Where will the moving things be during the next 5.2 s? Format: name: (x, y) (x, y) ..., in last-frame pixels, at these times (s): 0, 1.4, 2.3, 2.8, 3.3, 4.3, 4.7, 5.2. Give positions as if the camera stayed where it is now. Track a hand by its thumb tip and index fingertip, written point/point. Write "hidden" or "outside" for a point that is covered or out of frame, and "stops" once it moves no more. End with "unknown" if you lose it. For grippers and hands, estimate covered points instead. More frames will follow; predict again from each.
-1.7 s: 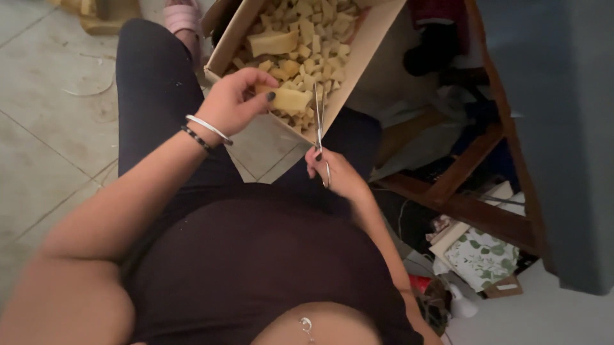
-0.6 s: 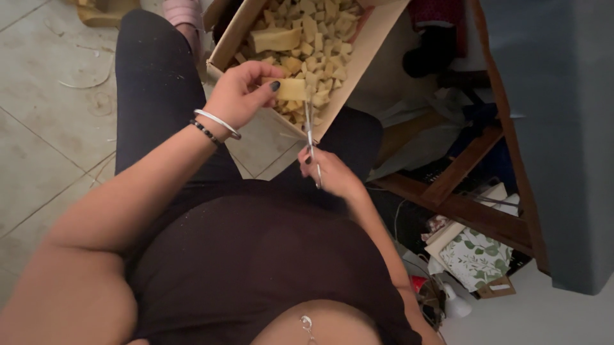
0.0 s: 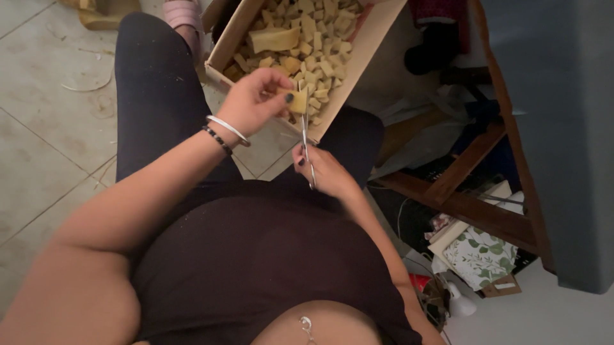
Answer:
metal scissors: (305, 141) (306, 131) (328, 135) (322, 135) (324, 135) (329, 130) (328, 125) (318, 140)
thick yellow foam piece: (274, 39) (274, 39) (315, 38) (328, 77) (324, 74) (332, 93) (333, 97) (322, 102)
left hand: (287, 96)/(290, 84) (295, 93)/(294, 88) (312, 65)/(310, 45) (331, 93)/(326, 76) (330, 86)/(321, 61) (330, 105)/(328, 69) (322, 108)/(325, 79) (340, 105)/(343, 85)
right hand: (293, 162)/(295, 159) (296, 154)/(303, 167) (313, 156)/(315, 160) (301, 153)/(311, 148) (304, 149)/(311, 161) (310, 144)/(314, 163) (315, 139)/(315, 163) (313, 147)/(310, 167)

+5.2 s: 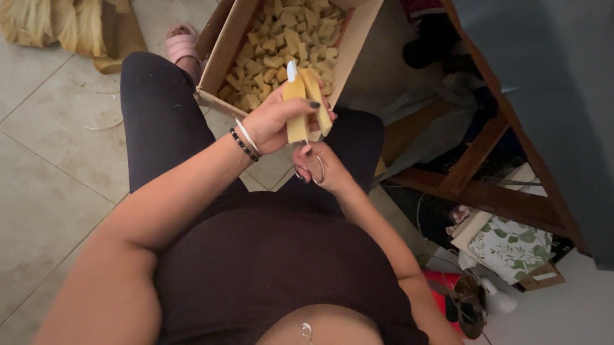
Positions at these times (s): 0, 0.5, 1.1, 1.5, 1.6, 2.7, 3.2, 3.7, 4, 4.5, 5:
metal scissors: (307, 142) (333, 159) (322, 145) (319, 139) (316, 142) (309, 139) (302, 138) (299, 136) (300, 133) (341, 120) (353, 109)
thick yellow foam piece: (302, 105) (289, 83) (284, 99) (271, 100) (271, 98) (274, 105) (271, 103) (266, 106) (261, 101) (293, 89) (311, 110)
left hand: (319, 105)/(322, 86) (295, 74)/(288, 65) (284, 101)/(272, 83) (269, 100)/(263, 96) (271, 101)/(265, 96) (279, 107)/(270, 102) (282, 102)/(272, 102) (286, 106)/(286, 98) (278, 103)/(274, 91) (307, 46)/(314, 48) (316, 120)/(313, 96)
right hand: (301, 150)/(304, 170) (331, 177)/(330, 190) (306, 156)/(315, 165) (310, 159)/(312, 164) (305, 167)/(309, 166) (297, 161)/(304, 160) (292, 161)/(298, 163) (290, 158)/(295, 160) (291, 148)/(304, 169) (330, 137)/(312, 141) (317, 127)/(321, 128)

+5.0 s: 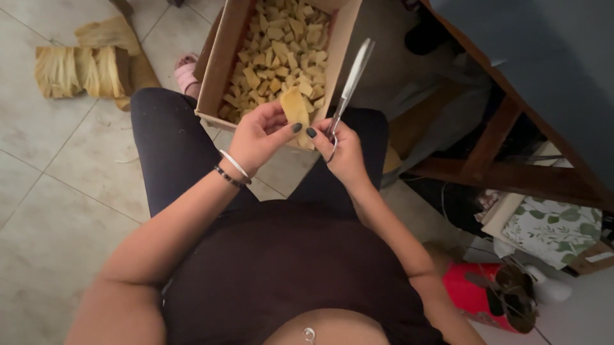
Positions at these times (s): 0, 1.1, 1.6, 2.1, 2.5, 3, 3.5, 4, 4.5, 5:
metal scissors: (341, 107) (306, 146) (305, 144) (303, 136) (293, 138) (343, 151) (336, 104) (342, 92) (304, 131) (302, 139)
thick yellow foam piece: (296, 115) (289, 96) (289, 98) (291, 112) (284, 118) (267, 94) (303, 119) (277, 119) (273, 103) (258, 94)
left hand: (301, 124)/(296, 102) (288, 105)/(283, 95) (285, 100)/(268, 73) (288, 115)/(278, 93) (294, 107)/(296, 97) (287, 105)/(271, 93) (302, 141)/(296, 115) (269, 134)/(266, 110) (264, 116)/(266, 93) (255, 109)/(252, 82)
right hand: (307, 131)/(312, 131) (294, 168)/(306, 168) (293, 167)/(304, 177) (293, 158)/(301, 164) (287, 159)/(301, 180) (328, 179)/(326, 174) (300, 121)/(307, 116) (308, 120)/(311, 121) (294, 154)/(298, 157) (296, 162)/(300, 166)

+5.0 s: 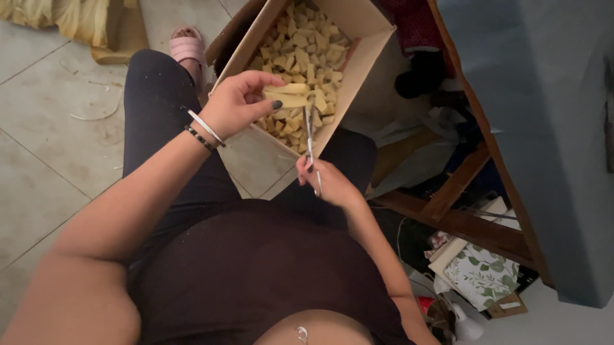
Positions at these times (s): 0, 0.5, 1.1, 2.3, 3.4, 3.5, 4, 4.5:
metal scissors: (310, 149) (305, 142) (302, 140) (300, 151) (354, 131) (354, 131) (361, 128) (350, 119)
cardboard box of foam cubes: (301, 65) (301, 65) (301, 65) (301, 65) (320, 61) (322, 62) (331, 59) (299, 52)
thick yellow foam piece: (286, 95) (287, 104) (287, 108) (295, 116) hidden hidden hidden hidden
left hand: (279, 109)/(283, 82) (280, 111)/(283, 89) (285, 114)/(288, 92) (297, 121)/(295, 104) (303, 112)/(318, 98) (302, 97)/(318, 84) (317, 51)/(340, 41) unknown
right hand: (299, 170)/(300, 174) (294, 160)/(299, 178) (296, 162)/(291, 168) (293, 167)/(287, 176) (322, 131)/(337, 126) (324, 132)/(338, 127) (328, 130)/(340, 127) (321, 120)/(328, 114)

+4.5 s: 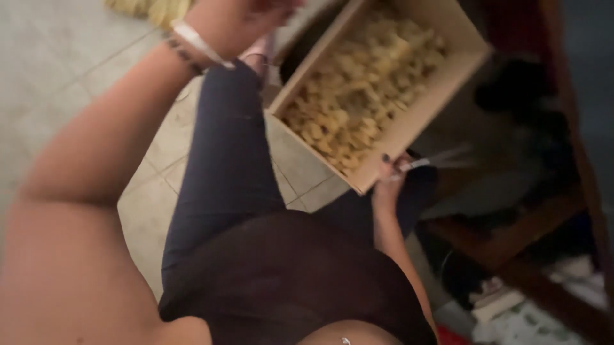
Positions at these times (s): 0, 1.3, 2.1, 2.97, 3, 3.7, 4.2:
metal scissors: (420, 163) (443, 288) (427, 184) (485, 296) (485, 290) (484, 306) (333, 244)
cardboard box of foam cubes: (369, 86) (433, 184) (369, 188) stops
large wrinkled yellow foam sheet: (146, 8) outside (340, 25) (369, 79) (367, 76) (320, 70) (303, 82)
right hand: (385, 157)/(395, 152) (417, 272)/(415, 256) (390, 172)/(388, 161) (424, 274)/(427, 212) (419, 268)/(422, 205) (426, 311)/(425, 259) (306, 273)/(349, 244)

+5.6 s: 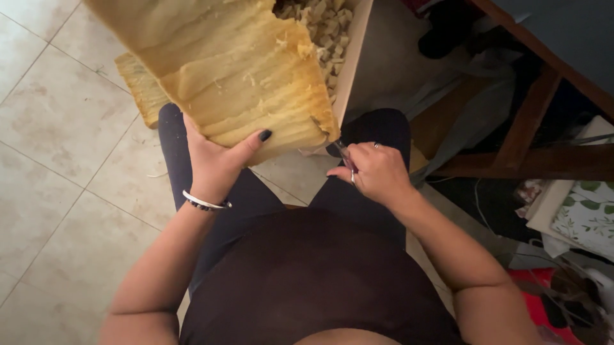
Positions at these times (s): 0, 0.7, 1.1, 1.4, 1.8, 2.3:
metal scissors: (342, 150) (336, 153) (336, 155) (331, 147) (330, 149) (328, 145)
large wrinkled yellow foam sheet: (235, 65) (244, 60) (246, 61) (259, 64) (271, 68) (271, 70)
left hand: (264, 131)/(204, 89) (273, 143)/(222, 98) (270, 148)/(217, 98) (278, 153)/(232, 108) (283, 156)/(242, 110) (282, 157)/(241, 117)
right hand: (330, 177)/(355, 168) (324, 181)/(341, 177) (325, 190)/(340, 182) (319, 176)/(336, 181) (319, 176)/(329, 184) (330, 164)/(329, 186)

